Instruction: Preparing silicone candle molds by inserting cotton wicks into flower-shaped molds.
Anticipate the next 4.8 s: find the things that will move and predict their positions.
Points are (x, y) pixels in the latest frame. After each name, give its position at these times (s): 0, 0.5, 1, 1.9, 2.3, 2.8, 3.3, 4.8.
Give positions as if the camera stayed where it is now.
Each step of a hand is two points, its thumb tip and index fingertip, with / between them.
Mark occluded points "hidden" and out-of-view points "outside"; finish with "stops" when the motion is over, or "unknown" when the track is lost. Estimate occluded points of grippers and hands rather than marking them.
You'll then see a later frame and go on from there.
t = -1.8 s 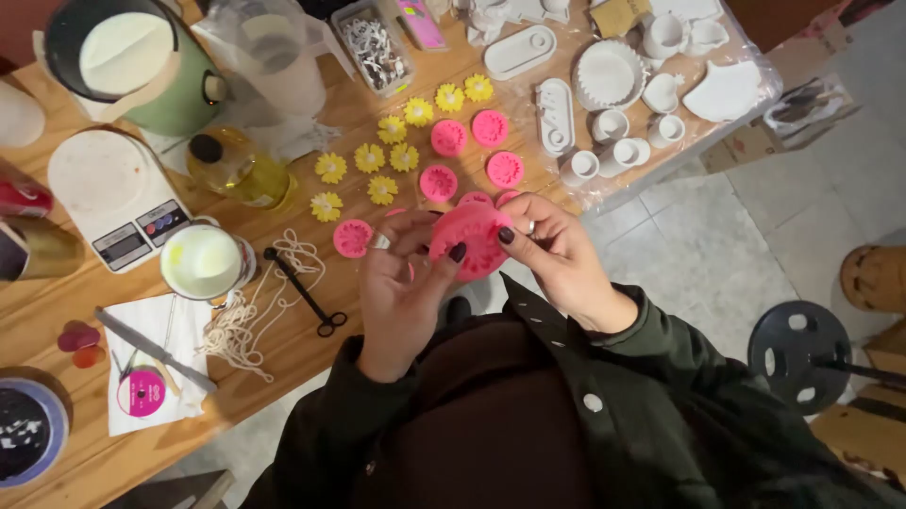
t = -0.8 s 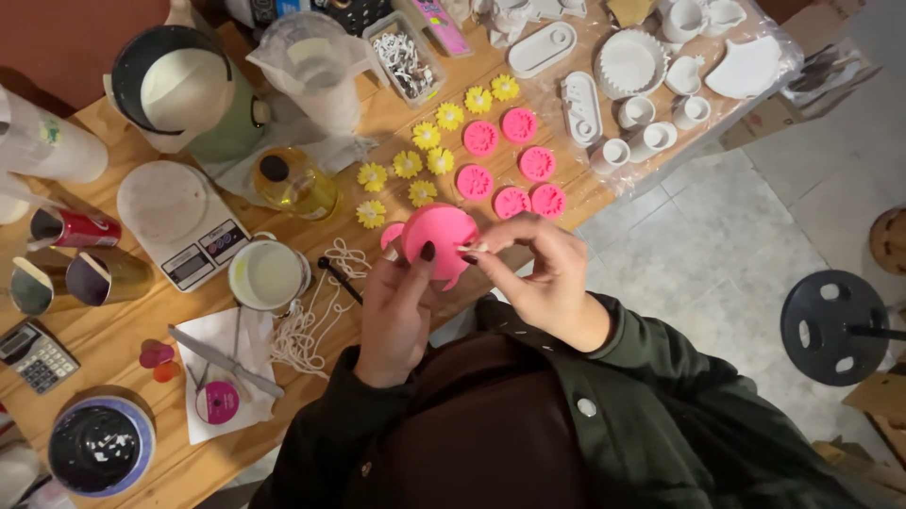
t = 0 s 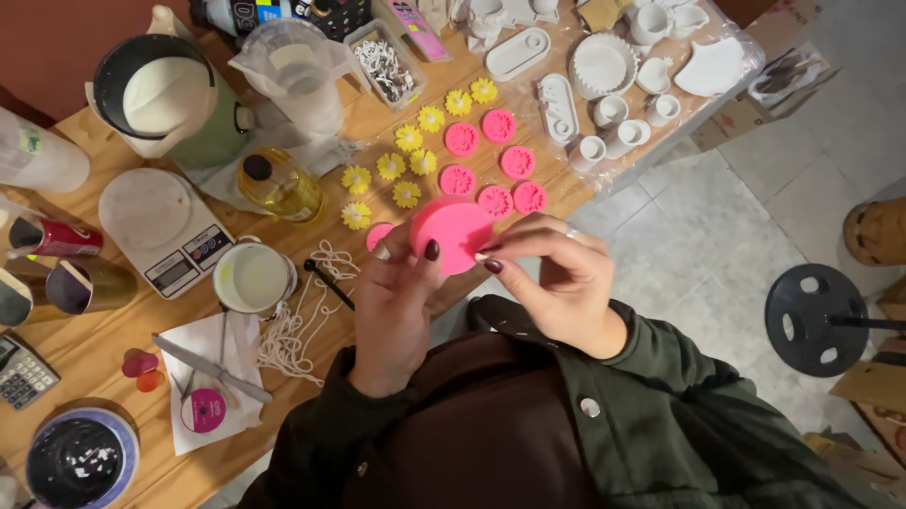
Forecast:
pink silicone flower mold: (452, 235) (464, 257) (455, 261) (436, 250) (443, 246) (441, 246) (442, 244) (450, 250)
short white cotton wick: (483, 256) (483, 262) (483, 268) (478, 253) (480, 245) (489, 253) (454, 247) (496, 272)
left hand: (432, 250)/(438, 227) (437, 272)/(447, 250) (441, 276)/(455, 255) (430, 262)/(400, 218) (453, 278)/(430, 223) (447, 280)/(420, 233) (438, 273)/(423, 238) (414, 271)/(423, 248)
right hand: (493, 260)/(498, 252) (489, 268)/(495, 258) (487, 268)/(489, 256) (490, 254)/(478, 246) (486, 255)/(491, 246) (477, 258)/(485, 249) (465, 257)/(467, 244) (513, 276)/(529, 264)

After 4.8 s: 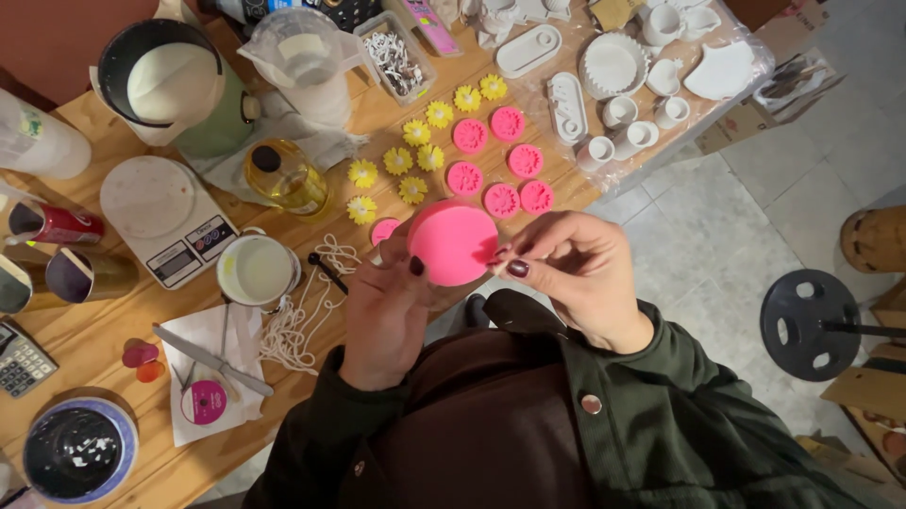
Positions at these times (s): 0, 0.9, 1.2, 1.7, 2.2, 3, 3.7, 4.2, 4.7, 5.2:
pink silicone flower mold: (453, 243) (457, 265) (457, 264) (455, 263) (471, 263) (496, 283) (484, 280) (477, 271) stops
short white cotton wick: (500, 266) (517, 273) (519, 271) (519, 279) (525, 277) (532, 296) (539, 312) hidden hidden hidden
left hand: (416, 264)/(426, 240) (428, 282)/(448, 255) (431, 283)/(441, 273) (438, 292)/(440, 275) (467, 307)/(456, 283) (491, 305)/(479, 256) (499, 307)/(475, 243) (481, 298)/(469, 262) (487, 310)/(469, 258) (476, 299)/(466, 261)
right hand: (517, 270)/(533, 259) (498, 275)/(524, 261) (500, 269)/(532, 263) (492, 269)/(522, 266) (492, 265)/(519, 260) (541, 272)/(528, 247) (519, 279)/(500, 248) (514, 269)/(503, 246) (526, 263)/(501, 258) (516, 257)/(500, 260)

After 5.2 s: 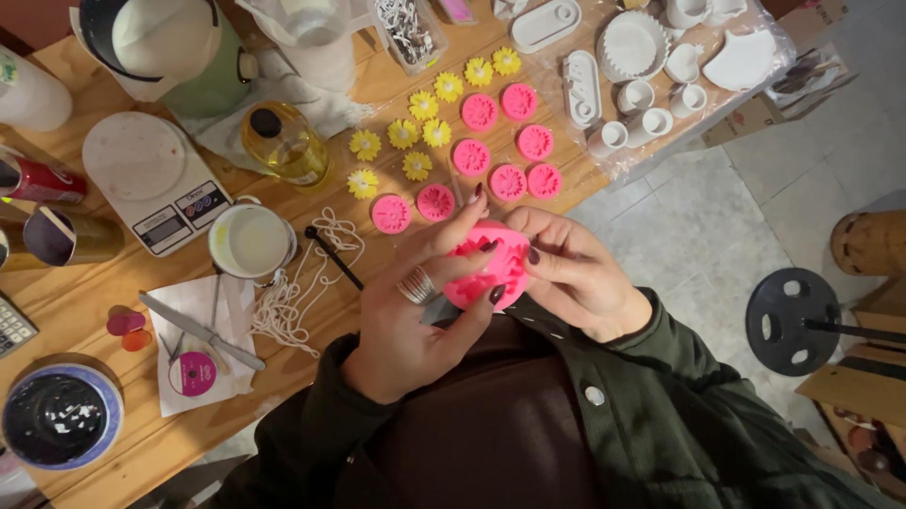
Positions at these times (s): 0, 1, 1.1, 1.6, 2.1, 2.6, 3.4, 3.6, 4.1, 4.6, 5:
pink silicone flower mold: (490, 266) (482, 255) (484, 254) (478, 252) (483, 250) (486, 255) (482, 255) (480, 254) (476, 253) (482, 243) (515, 227)
left hand: (490, 292)/(485, 253) (456, 271)/(462, 260) (457, 267)/(463, 256) (464, 264)/(454, 256) (477, 267)/(461, 250) (481, 271)/(462, 249) (466, 271)/(458, 251) (463, 266)/(457, 252) (457, 265)/(460, 233) (471, 264)/(463, 248) (502, 236)/(503, 215)
right hand: (532, 251)/(514, 252) (519, 277)/(514, 248) (519, 276)/(513, 245) (517, 274)/(510, 243) (523, 266)/(518, 238) (529, 270)/(518, 242) (523, 273)/(516, 242) (515, 282)/(512, 252) (512, 279)/(507, 248) (518, 271)/(521, 241) (544, 271)/(545, 239)

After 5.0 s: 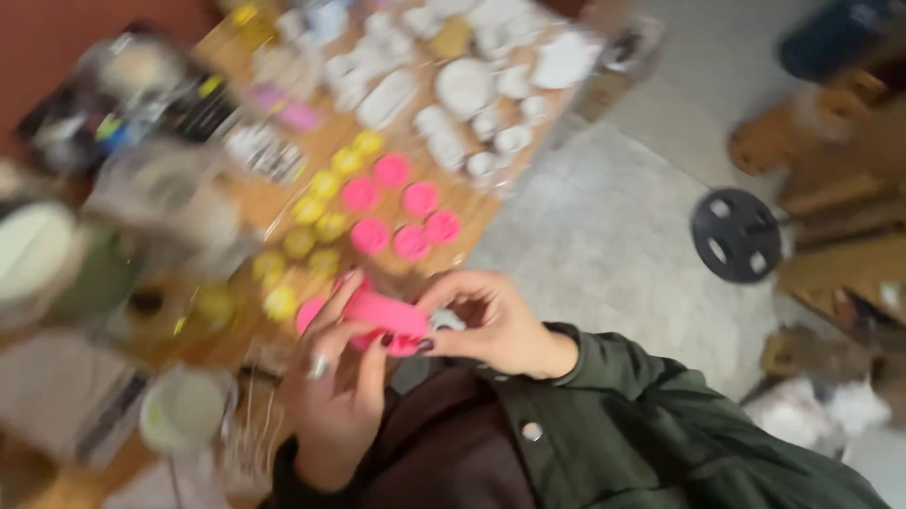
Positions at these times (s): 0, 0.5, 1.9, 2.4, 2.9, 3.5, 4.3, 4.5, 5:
pink silicone flower mold: (385, 320) (463, 282) (364, 344) (373, 339) (372, 341) (374, 344) (375, 357) stops
left hand: (377, 332)/(366, 316) (458, 290)/(454, 279) (359, 377)/(356, 346) (371, 370)/(362, 342) (365, 370)/(355, 339) (345, 370)/(349, 344) (378, 385)/(352, 390) (366, 387)/(364, 381) (363, 390)/(363, 384)
right hand: (429, 345)/(418, 316) (487, 312)/(483, 282) (386, 342)/(380, 329) (393, 340)/(395, 327) (404, 347)/(402, 337) (413, 330)/(392, 307) (414, 328)/(385, 310) (418, 329)/(389, 313) (418, 328)/(392, 313)

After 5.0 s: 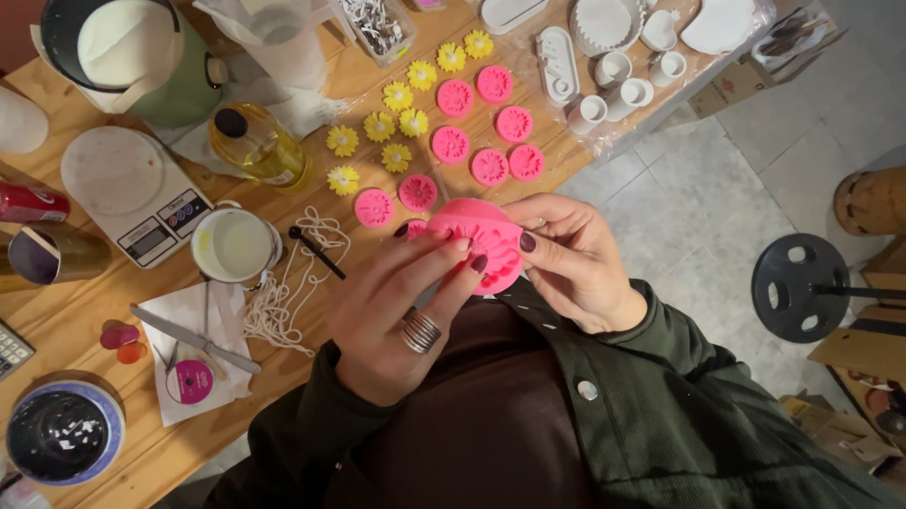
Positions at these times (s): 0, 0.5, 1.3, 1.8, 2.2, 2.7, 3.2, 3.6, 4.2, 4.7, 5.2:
pink silicone flower mold: (476, 246) (479, 247) (487, 264) (485, 257) (488, 211) (461, 227) (462, 239) (453, 232) (443, 238) (449, 215) (420, 206)
short white cotton wick: hidden hidden hidden (473, 263) hidden hidden hidden hidden hidden hidden (441, 236)
left hand: (461, 276)/(472, 268) (468, 272)/(467, 265) (476, 291)/(457, 260) (463, 280)/(447, 259) (268, 272)/(295, 274) (336, 229)/(337, 225) (320, 222)/(316, 210) (442, 271)/(420, 285) (435, 252)/(426, 241) (468, 262)/(421, 228) (414, 250)/(398, 189)
right hand: (525, 240)/(502, 216) (529, 238)/(504, 216) (529, 266)/(510, 248) (531, 258)/(513, 234) (533, 207)/(519, 180) (501, 215)/(486, 194) (503, 234)/(494, 197) (501, 248)/(503, 208) (489, 261)/(491, 227) (496, 220)/(489, 189) (486, 228)/(476, 214)

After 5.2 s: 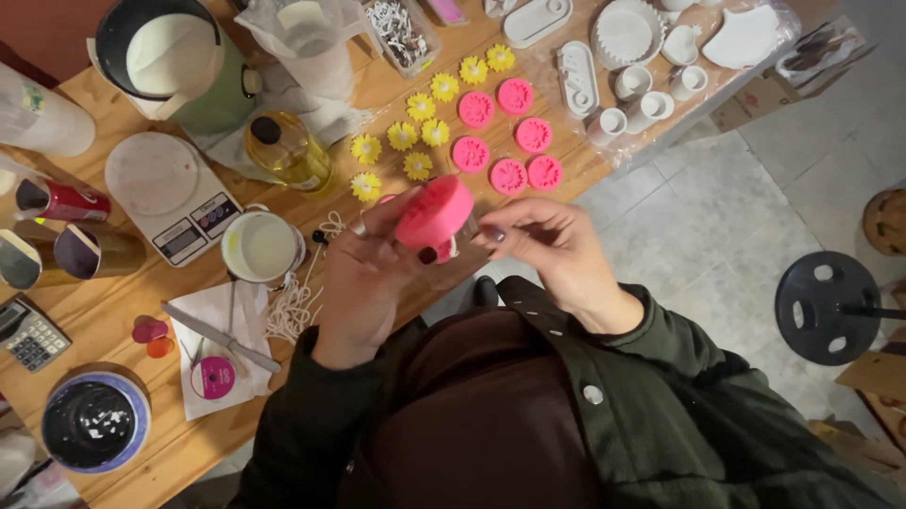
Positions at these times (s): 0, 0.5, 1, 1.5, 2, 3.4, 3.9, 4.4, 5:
pink silicone flower mold: (433, 215) (446, 226) (355, 254) (272, 346) (243, 310) (240, 275) (245, 278) stops
short white cotton wick: (453, 245) (419, 253) (390, 260) (293, 316) (275, 288) (278, 265) (282, 270) stops
black wick trimmer scissors: (323, 240) (323, 240) (323, 240) (323, 240) (255, 262) (12, 320) (36, 320) (58, 320) (71, 318)
left hand: (426, 258)/(412, 199) (448, 275)/(432, 200) (352, 274)/(348, 232) (280, 357)/(262, 325) (236, 319)/(242, 287) (246, 274)/(258, 242) (252, 276)/(263, 245) (247, 278)/(260, 248) (254, 279)/(267, 251)
right hand: (498, 237)/(488, 224) (482, 251)/(466, 240) (521, 211)/(500, 197) (378, 310)/(381, 297) (398, 285)/(400, 272) (403, 357)/(393, 346) (402, 358)/(396, 344) (410, 357)/(404, 344) (407, 356)/(402, 354)

